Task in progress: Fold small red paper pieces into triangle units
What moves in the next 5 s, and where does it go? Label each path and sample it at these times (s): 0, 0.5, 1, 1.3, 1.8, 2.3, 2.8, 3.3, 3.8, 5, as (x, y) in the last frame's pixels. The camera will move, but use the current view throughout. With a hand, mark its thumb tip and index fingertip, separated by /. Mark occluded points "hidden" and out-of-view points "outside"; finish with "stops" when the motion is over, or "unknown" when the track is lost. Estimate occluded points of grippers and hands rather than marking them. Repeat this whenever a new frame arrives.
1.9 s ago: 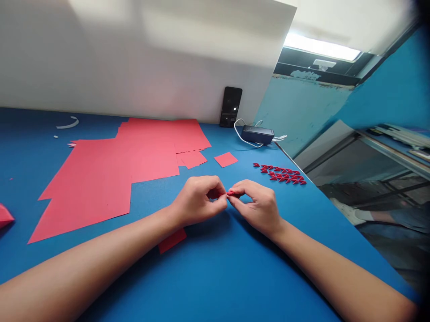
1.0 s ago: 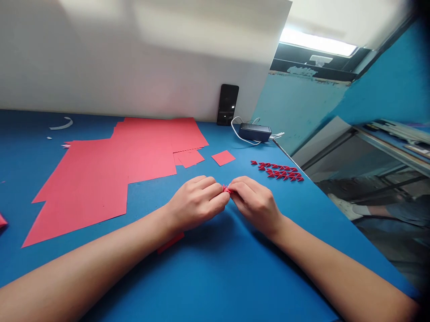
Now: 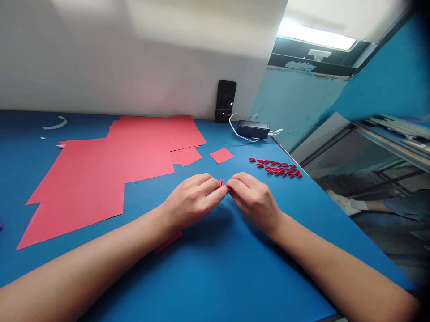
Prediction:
left hand: (221, 192)/(225, 195) (221, 183)/(219, 182) (221, 183)/(222, 184) (222, 187)/(219, 183) (223, 195)/(215, 195) (221, 189)/(224, 180) (215, 185)/(222, 181) (215, 187)/(220, 186) (215, 190)/(219, 189) (214, 185)/(218, 181)
right hand: (231, 186)/(227, 191) (226, 187)/(224, 183) (226, 186)/(221, 182) (225, 189)/(219, 186) (224, 194)/(218, 192) (225, 186)/(225, 182) (223, 188)/(220, 183) (222, 187)/(218, 184) stops

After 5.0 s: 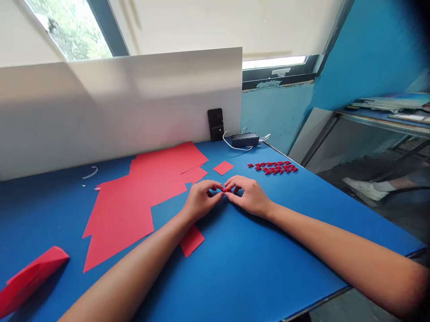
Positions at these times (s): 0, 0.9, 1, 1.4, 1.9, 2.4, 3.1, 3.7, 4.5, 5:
left hand: (222, 192)/(224, 188) (222, 193)/(225, 197) (222, 194)/(224, 197) (220, 188)/(221, 189) (219, 188)/(221, 188) (220, 189)/(222, 191) (222, 191)/(224, 193) (223, 191)/(224, 192) (224, 195)/(229, 193) (227, 192)/(227, 187)

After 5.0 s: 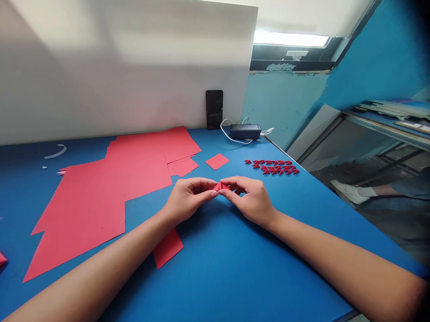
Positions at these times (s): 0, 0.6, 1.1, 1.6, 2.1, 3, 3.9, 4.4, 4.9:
small folded red paper piece: (219, 187) (220, 189) (221, 193) (216, 196) (217, 196) (214, 196) stops
left hand: (219, 194)/(219, 187) (218, 193)/(220, 188) (218, 195)/(219, 191) (211, 194)/(214, 197) (215, 198)/(215, 197) (211, 194)/(213, 197) (210, 196)/(210, 196) (210, 196)/(213, 197) (211, 197)/(210, 199)
right hand: (221, 191)/(219, 185) (220, 194)/(218, 192) (221, 191)/(218, 193) (223, 197)/(215, 197) stops

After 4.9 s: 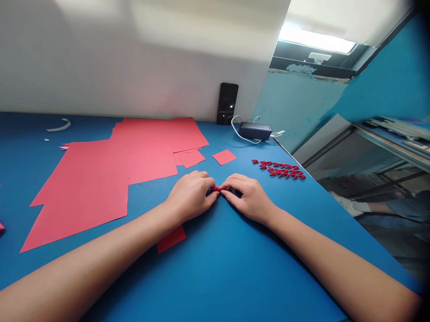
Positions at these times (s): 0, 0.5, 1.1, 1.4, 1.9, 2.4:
left hand: (216, 192)/(214, 193) (215, 190)/(219, 195) (216, 189)/(219, 184) (218, 190)/(223, 191) (218, 192)/(223, 194) (217, 192)/(220, 186)

